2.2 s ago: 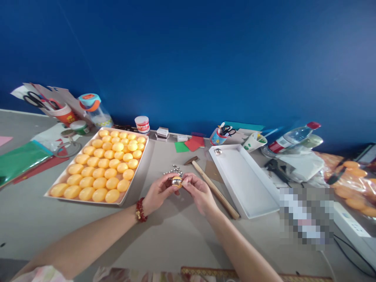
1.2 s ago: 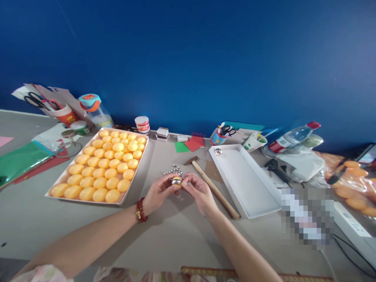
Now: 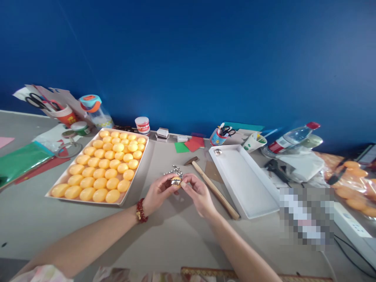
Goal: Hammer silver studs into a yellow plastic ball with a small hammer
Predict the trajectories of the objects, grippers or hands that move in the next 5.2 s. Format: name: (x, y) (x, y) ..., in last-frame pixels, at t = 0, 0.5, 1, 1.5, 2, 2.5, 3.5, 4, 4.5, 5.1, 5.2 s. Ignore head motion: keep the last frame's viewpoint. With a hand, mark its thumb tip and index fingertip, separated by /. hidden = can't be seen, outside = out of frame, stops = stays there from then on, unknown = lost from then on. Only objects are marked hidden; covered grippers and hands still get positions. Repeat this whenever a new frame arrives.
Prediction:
yellow plastic ball with silver studs: (176, 182) (177, 182) (177, 182) (173, 176) (166, 168) stops
small hammer with wooden handle: (211, 186) (211, 186) (211, 186) (205, 177) (192, 180) (189, 181) stops
left hand: (178, 186)/(179, 177) (178, 186)/(180, 176) (175, 185)/(180, 174) (171, 179)/(173, 169) (164, 169)/(166, 161) stops
right hand: (183, 182)/(183, 186) (186, 183)/(185, 182) (188, 180)/(186, 178) (207, 179)/(206, 175) (192, 185)/(191, 184) (190, 185)/(187, 183) stops

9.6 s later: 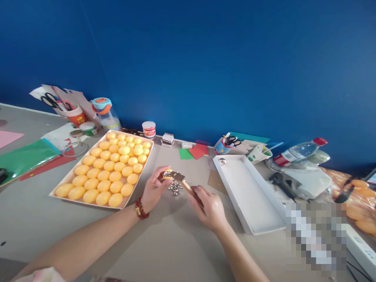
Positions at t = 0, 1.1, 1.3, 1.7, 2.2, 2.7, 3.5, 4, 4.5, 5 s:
yellow plastic ball with silver studs: (167, 175) (167, 185) (165, 185) (162, 188) (166, 192) (186, 186) (186, 180) (188, 181) (186, 175) (185, 175)
small hammer with wooden handle: (190, 191) (203, 196) (202, 198) (201, 197) (200, 200) (202, 201) (201, 192) (202, 194) (200, 193) (200, 190)
left hand: (170, 179)/(169, 167) (168, 177)/(173, 183) (169, 176)/(169, 183) (164, 172)/(168, 184) (167, 175)/(174, 190) (185, 193)/(195, 179) (192, 192)/(195, 173) (193, 192)/(195, 171) (188, 181)/(191, 167) (188, 182)/(192, 168)
right hand: (192, 196)/(189, 192) (199, 181)/(195, 183) (196, 182)/(192, 184) (195, 181)/(192, 184) (194, 184)/(190, 186) (194, 179)/(191, 181) (189, 178)/(191, 173) (193, 175)/(192, 171) (189, 175)/(190, 169) (189, 174)/(190, 166)

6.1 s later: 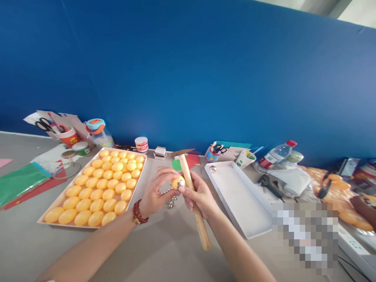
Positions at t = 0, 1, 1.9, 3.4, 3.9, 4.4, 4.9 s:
left hand: (179, 189)/(180, 177) (177, 189)/(181, 176) (176, 189)/(181, 175) (179, 191)/(178, 182) (183, 196)/(185, 186) (181, 195)/(186, 179) (182, 194)/(185, 179)

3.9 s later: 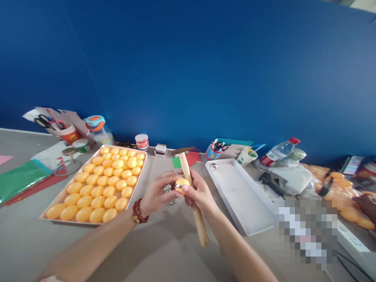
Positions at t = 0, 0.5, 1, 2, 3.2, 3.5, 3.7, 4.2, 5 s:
yellow plastic ball with silver studs: (182, 186) (181, 185) (180, 186) (181, 187) (179, 184) (179, 183) (178, 181) stops
left hand: (183, 194)/(185, 184) (182, 193)/(187, 176) (182, 191)/(186, 177) (185, 197)/(186, 178) (180, 187)/(185, 175) (181, 188)/(184, 174) (180, 186)/(184, 173) (179, 185)/(183, 172) (178, 184)/(181, 171)
right hand: (182, 184)/(180, 173) (186, 180)/(180, 177) (180, 185)/(178, 179) (184, 180)/(178, 174) stops

